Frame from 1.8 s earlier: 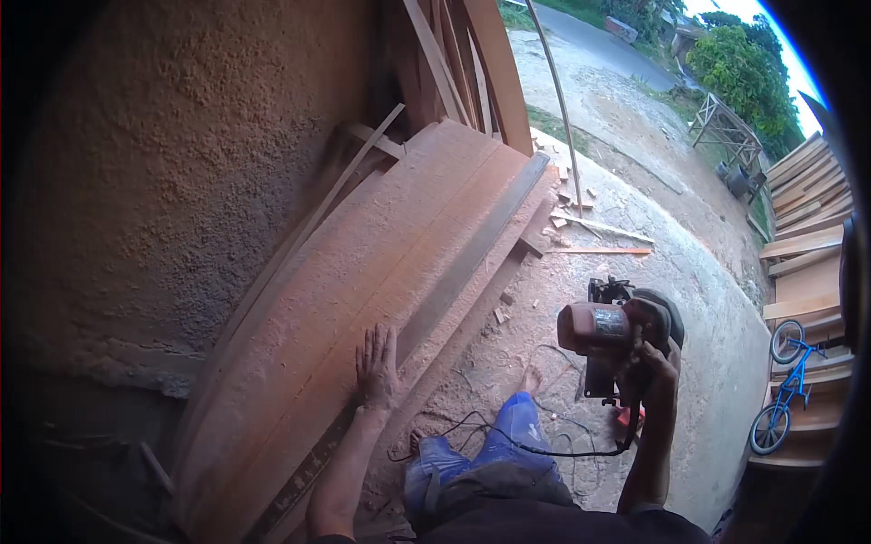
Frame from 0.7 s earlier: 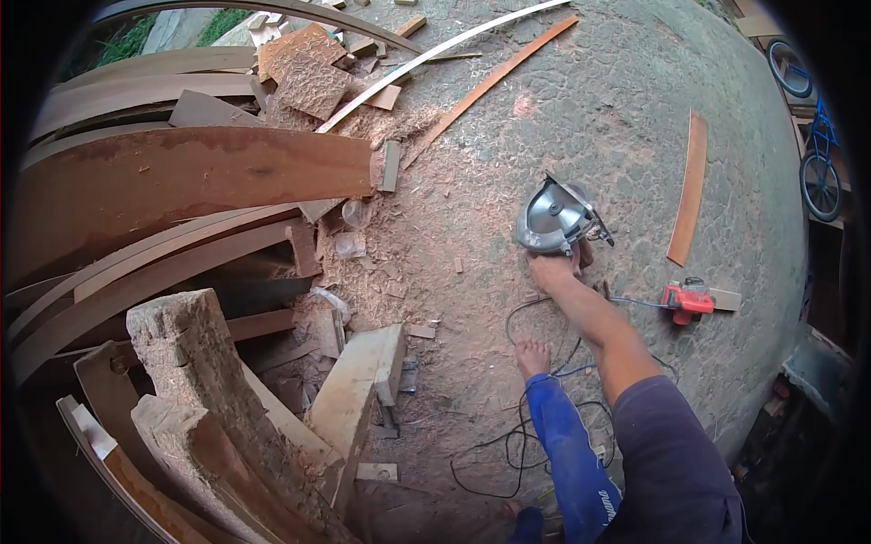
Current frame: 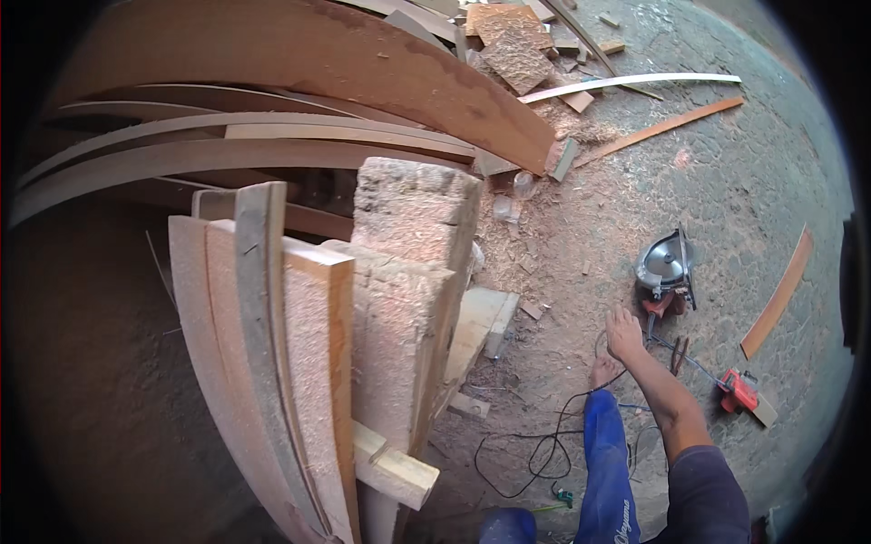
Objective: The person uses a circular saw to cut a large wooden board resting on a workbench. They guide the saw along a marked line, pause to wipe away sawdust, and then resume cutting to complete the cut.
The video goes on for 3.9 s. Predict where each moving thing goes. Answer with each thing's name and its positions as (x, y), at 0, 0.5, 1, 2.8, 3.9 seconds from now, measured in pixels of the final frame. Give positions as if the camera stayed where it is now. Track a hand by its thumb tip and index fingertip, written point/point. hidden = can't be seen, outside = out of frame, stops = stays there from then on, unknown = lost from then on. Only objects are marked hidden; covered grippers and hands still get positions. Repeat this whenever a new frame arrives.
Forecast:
narrow wooden board with grey guide strip: (279, 367) (279, 367) (414, 513) (390, 541) (386, 520)
left hand: (335, 521)/(295, 497) (342, 527)/(318, 493) outside outside outside
right hand: (611, 327)/(612, 312) (381, 533)/(363, 515) (340, 443)/(326, 408) (366, 471)/(371, 440) (333, 495)/(331, 481)

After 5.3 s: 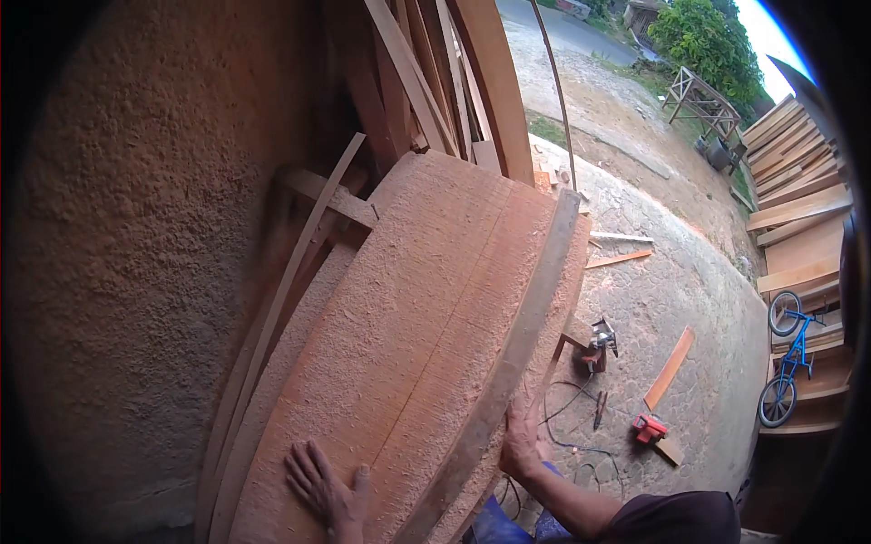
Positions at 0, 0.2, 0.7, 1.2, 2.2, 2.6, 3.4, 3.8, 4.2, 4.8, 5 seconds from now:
narrow wooden board with grey guide strip: (483, 401) (482, 402) (481, 415) (488, 413) (483, 409) (470, 439) (440, 457) stops
left hand: (363, 471)/(305, 445) (364, 473)/(305, 445) (371, 472)/(309, 447) (377, 471)/(311, 449) (372, 470)/(311, 449) (370, 465)/(311, 443) (331, 462)/(297, 441) (325, 455)/(298, 438) unknown
right hand: (512, 399)/(522, 384) (513, 401)/(520, 380) (518, 401)/(520, 384) (522, 402)/(525, 385) (550, 377)/(515, 368) (546, 371)/(536, 360) (581, 418)/(582, 400) (562, 445)/(566, 425) (400, 379)/(395, 346) (381, 363)/(375, 325) (352, 378)/(346, 341)

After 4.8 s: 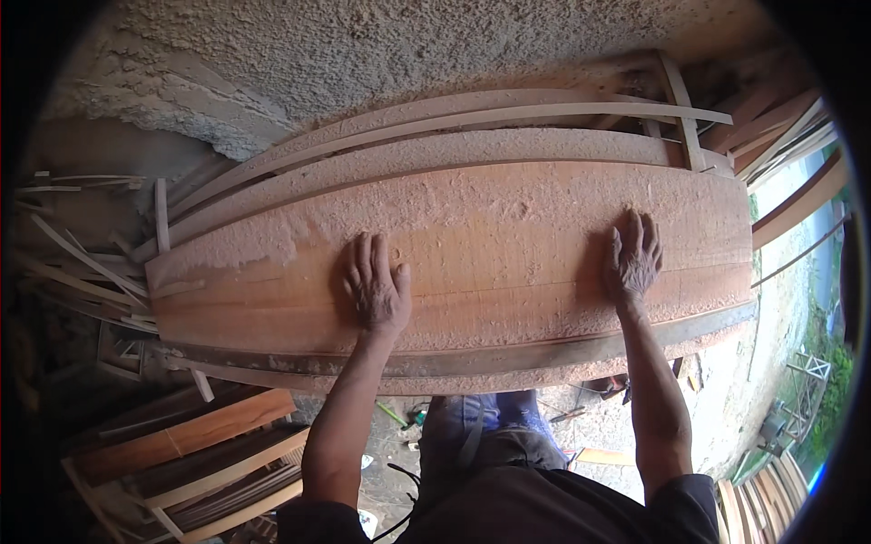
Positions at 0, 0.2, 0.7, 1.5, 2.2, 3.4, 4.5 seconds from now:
left hand: (400, 267)/(379, 236) (401, 261)/(379, 232) (405, 261)/(383, 235) (417, 261)/(390, 232) (423, 256)/(395, 229) (425, 247)/(399, 223) (426, 244)/(400, 220)
right hand: (612, 233)/(636, 211) (593, 217)/(613, 194) (472, 178)/(488, 161) (482, 177)/(498, 157) (491, 173)/(502, 156) (489, 168)/(498, 158) (491, 166)/(498, 156)

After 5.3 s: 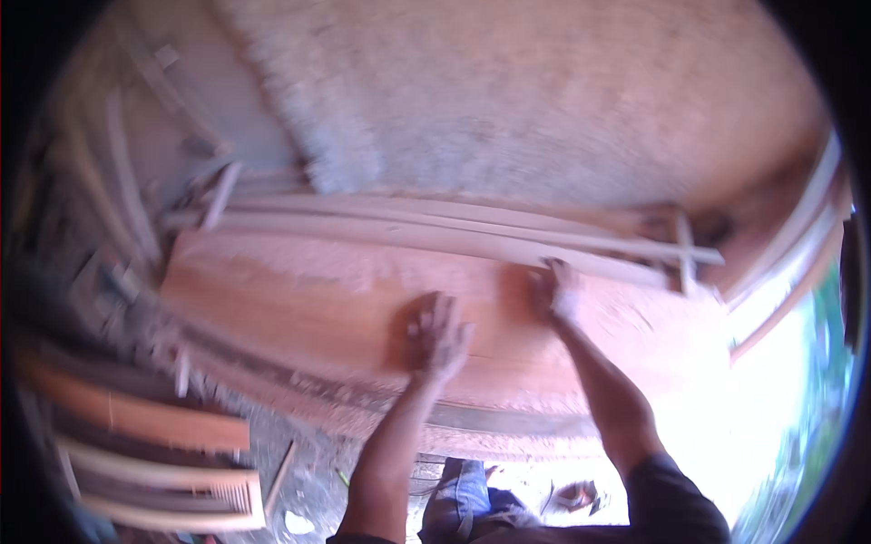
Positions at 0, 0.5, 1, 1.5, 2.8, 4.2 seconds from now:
left hand: (468, 327)/(452, 300) (439, 326)/(435, 301) (439, 425)/(429, 402) (460, 475)/(447, 456) (394, 363)/(387, 333) (409, 336)/(404, 308)
right hand: (535, 281)/(544, 263) (506, 435)/(518, 413) (583, 477)/(589, 459) (588, 540)/(580, 537) (492, 527)/(492, 519) (473, 381)/(474, 370)

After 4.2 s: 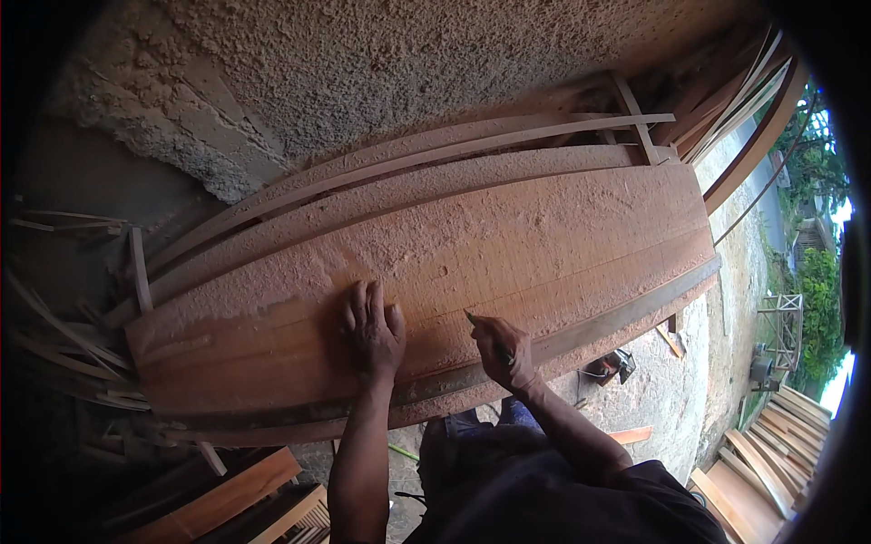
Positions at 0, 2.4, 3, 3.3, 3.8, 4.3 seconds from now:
pencil: (485, 333) (500, 314) (591, 436) (616, 420) hidden hidden
left hand: (394, 308)/(375, 283) (400, 294)/(387, 274) (420, 278)/(405, 257) (533, 258)/(519, 237) (523, 260)/(510, 241) (522, 262)/(507, 244)
right hand: (481, 329)/(476, 317) (482, 311)/(486, 298) (584, 440)/(585, 419) (614, 427)/(606, 418) (630, 397)/(622, 393) (612, 378)/(609, 376)

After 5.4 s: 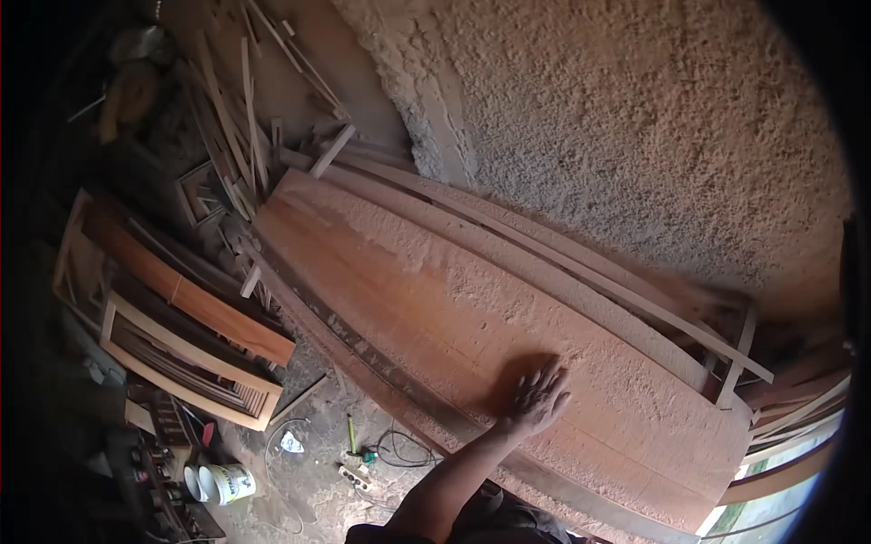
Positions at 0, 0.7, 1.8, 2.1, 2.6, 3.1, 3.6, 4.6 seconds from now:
left hand: (565, 396)/(562, 370) (576, 396)/(572, 372) (577, 396)/(572, 371) (574, 397)/(569, 372) (560, 395)/(561, 369) (541, 390)/(543, 362) (415, 349)/(400, 323) (400, 347)/(385, 323)
right hand: (566, 517)/(567, 516) (571, 485)/(570, 484) (584, 508)/(579, 506) (579, 540)/(573, 538) (634, 484)/(637, 473) (645, 427)/(662, 400) (649, 428)/(664, 404) (470, 352)/(464, 329)

